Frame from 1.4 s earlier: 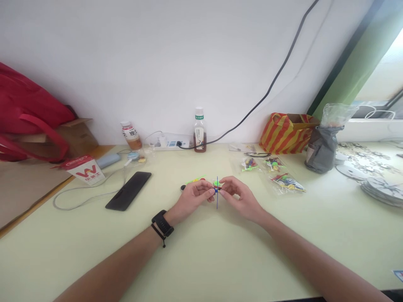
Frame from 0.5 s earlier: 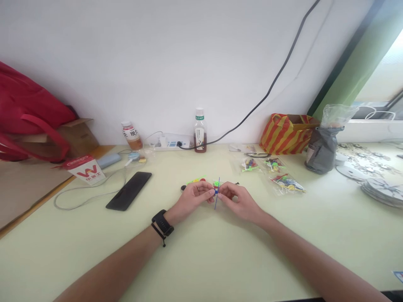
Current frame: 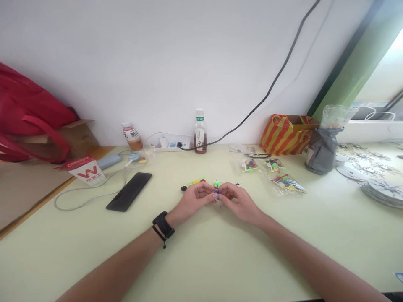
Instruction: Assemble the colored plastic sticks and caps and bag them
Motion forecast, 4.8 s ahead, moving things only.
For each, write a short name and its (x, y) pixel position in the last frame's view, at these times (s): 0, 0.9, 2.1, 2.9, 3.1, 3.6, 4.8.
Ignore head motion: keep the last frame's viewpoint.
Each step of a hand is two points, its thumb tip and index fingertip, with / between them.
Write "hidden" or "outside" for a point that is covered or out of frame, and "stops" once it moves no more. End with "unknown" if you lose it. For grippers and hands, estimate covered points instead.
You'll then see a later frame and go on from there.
blue stick with blue cap: (218, 192) (219, 171) stops
green cap: (216, 185) (216, 185) (217, 209) stops
green stick: hidden (189, 183) (190, 181) (213, 189) (216, 202) (214, 207) (219, 208)
left hand: (217, 196)/(216, 193) (219, 199)/(218, 203) (191, 182)/(196, 180) (211, 192)/(215, 193) (219, 206)/(223, 207) (219, 210)/(221, 211) (202, 188)/(205, 185)
right hand: (218, 196)/(218, 197) (223, 169)/(222, 172) (222, 202)/(224, 208) (227, 187)/(224, 184) (225, 204)/(227, 208) (224, 207)/(225, 209) (230, 200)/(234, 206)

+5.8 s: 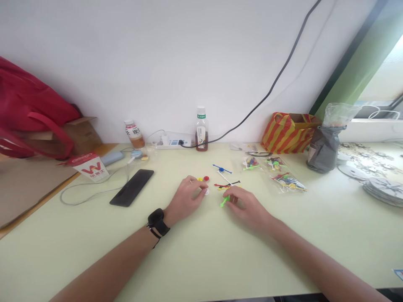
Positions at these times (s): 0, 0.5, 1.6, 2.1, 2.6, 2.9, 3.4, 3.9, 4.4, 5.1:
green cap: (227, 198) (212, 165) (211, 172) stops
green stick: (225, 200) (212, 165) (212, 172) stops
white cap: (206, 191) (209, 194) (219, 203) stops
white stick: (224, 178) hidden (226, 181) (215, 202) (214, 203) (214, 203) (220, 204) stops
left hand: (205, 190)/(208, 190) (209, 194)/(209, 194) (215, 199)/(218, 190) (218, 206)/(222, 204) (220, 206)/(222, 205) (220, 207)/(221, 205) (220, 210)/(222, 211) (212, 201)/(220, 195) (202, 187)/(207, 182) (202, 188)/(208, 186)
right hand: (229, 203)/(224, 201) (213, 169)/(209, 167) (228, 182)/(228, 185) (224, 201)/(224, 205) (224, 203)/(224, 203) (223, 203)/(223, 202) (224, 203)/(225, 202) (229, 198)/(228, 187) (232, 189)/(235, 197) (228, 201)/(221, 195)

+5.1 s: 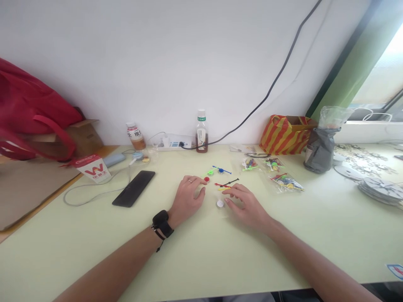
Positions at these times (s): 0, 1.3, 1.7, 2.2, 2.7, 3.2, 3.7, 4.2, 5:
white cap: (220, 203) (220, 203) (220, 203) (220, 203) (220, 203) (220, 203) (220, 203) (220, 202) (219, 181)
white stick: (220, 203) (220, 203) (220, 203) (220, 203) (220, 203) (220, 203) (220, 203) (220, 202) (218, 181)
red cap: (207, 179) (204, 183) (203, 182) (200, 184) (199, 184) (198, 184) (198, 184) (199, 184) (216, 205)
red stick: (224, 186) (229, 186) (229, 187) (231, 188) (240, 180) (241, 187) (238, 205) (229, 203) (233, 186)
left hand: (203, 188)/(208, 186) (203, 185)/(209, 181) (204, 184)/(208, 182) (202, 184)/(206, 183) (202, 184)/(206, 184) (201, 184)/(206, 184) (201, 184)/(207, 184) (202, 183)/(207, 184) (218, 210)/(224, 200)
right hand: (228, 200)/(221, 195) (236, 188)/(236, 191) (237, 187)/(232, 189) (237, 186)/(234, 189) (242, 181)/(240, 183) (243, 183)/(244, 185) (243, 204)/(242, 205) (234, 201)/(234, 204) (236, 184)/(236, 185)

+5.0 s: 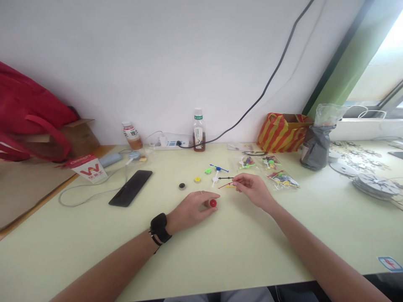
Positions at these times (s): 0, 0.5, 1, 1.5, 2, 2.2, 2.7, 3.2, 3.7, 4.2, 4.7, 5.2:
red stick: (229, 184) (215, 196) (214, 202) stops
yellow stick: (232, 187) (232, 187) (232, 187) (232, 187) (232, 187) (232, 187) (236, 187) (245, 187) (246, 190) (245, 199) (236, 200) (227, 200)
left hand: (215, 208)/(220, 198) (212, 199)/(218, 197) (213, 202)/(219, 206) (217, 209)/(219, 207) (211, 199)/(216, 188) (203, 188)/(209, 182) (196, 185)/(200, 179) (196, 186)/(198, 184) stops
right hand: (233, 182)/(233, 183) (221, 196)/(220, 196) (225, 204)/(220, 208) (227, 203)/(223, 208) (226, 194)/(225, 188) (228, 191)/(240, 213) (240, 188)/(235, 186) (245, 189)/(242, 191) (246, 187)/(242, 178) (242, 190)/(242, 188) (239, 194)/(238, 193) (235, 198)/(234, 199)

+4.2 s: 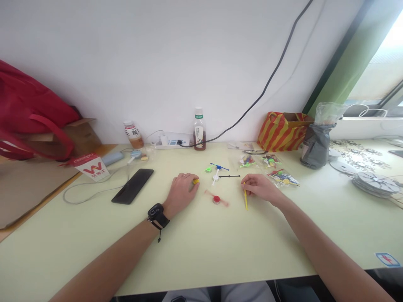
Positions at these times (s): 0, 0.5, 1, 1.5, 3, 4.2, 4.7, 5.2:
red cap: (216, 199) (216, 199) (215, 198) (216, 179) stops
red stick: (216, 199) (216, 199) (215, 198) (216, 178) stops
yellow cap: (196, 181) (196, 181) (196, 181) (196, 180) (218, 200) stops
yellow stick: (246, 196) (237, 197) (228, 197) (225, 184) (218, 199) stops
black cap: (183, 183) (183, 183) (183, 183) (183, 183) (183, 183) hidden (189, 183) (191, 180)
black stick: (229, 176) (229, 176) (229, 176) (229, 176) (229, 176) (229, 177) (235, 181) (241, 177)
left hand: (197, 183)/(199, 182) (197, 183)/(199, 182) (197, 183)/(199, 182) (197, 184)/(200, 182) (217, 203)/(218, 203) (197, 181)/(199, 176) (191, 186)/(197, 178) (196, 180)/(194, 178)
right hand: (242, 188)/(243, 186) (239, 192)/(238, 191) (236, 195)/(235, 197) (231, 187)/(230, 190) (226, 200)/(225, 201) (235, 184)/(238, 193) (239, 185)/(234, 182) (246, 179)/(245, 181)

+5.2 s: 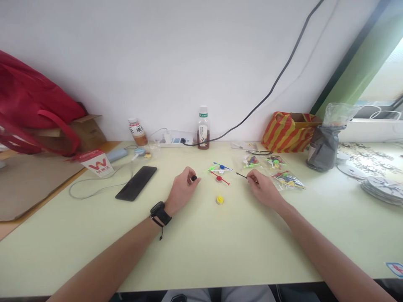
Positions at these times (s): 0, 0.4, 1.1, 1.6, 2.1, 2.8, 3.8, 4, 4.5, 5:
yellow cap: (220, 200) (220, 200) (220, 200) (212, 187) (209, 177) stops
yellow stick: (220, 200) (220, 200) (220, 200) (210, 189) (209, 177) stops
black cap: (194, 179) (194, 178) (193, 178) (198, 178) (203, 178) (217, 195) (220, 202) (225, 202) (220, 193) (220, 193)
black stick: (244, 177) (246, 188) (234, 201) (224, 191) (226, 194) (217, 199) (219, 203) (224, 206) (222, 195) (222, 195)
left hand: (199, 178)/(197, 177) (199, 179)/(201, 180) (199, 178)/(200, 179) (193, 171)/(196, 174) (206, 181)/(209, 176) (222, 201)/(227, 193) (223, 208)/(228, 204) (224, 206)/(229, 201) (220, 196)/(219, 192) (220, 196)/(219, 191)
right hand: (250, 180)/(249, 181) (249, 187)/(251, 191) (238, 198)/(237, 200) (233, 190)/(232, 191) (236, 194)/(234, 194) (229, 196)/(227, 196) (228, 197)/(225, 196) (231, 192)/(228, 192) (232, 197)/(230, 175) (232, 199)/(232, 174)

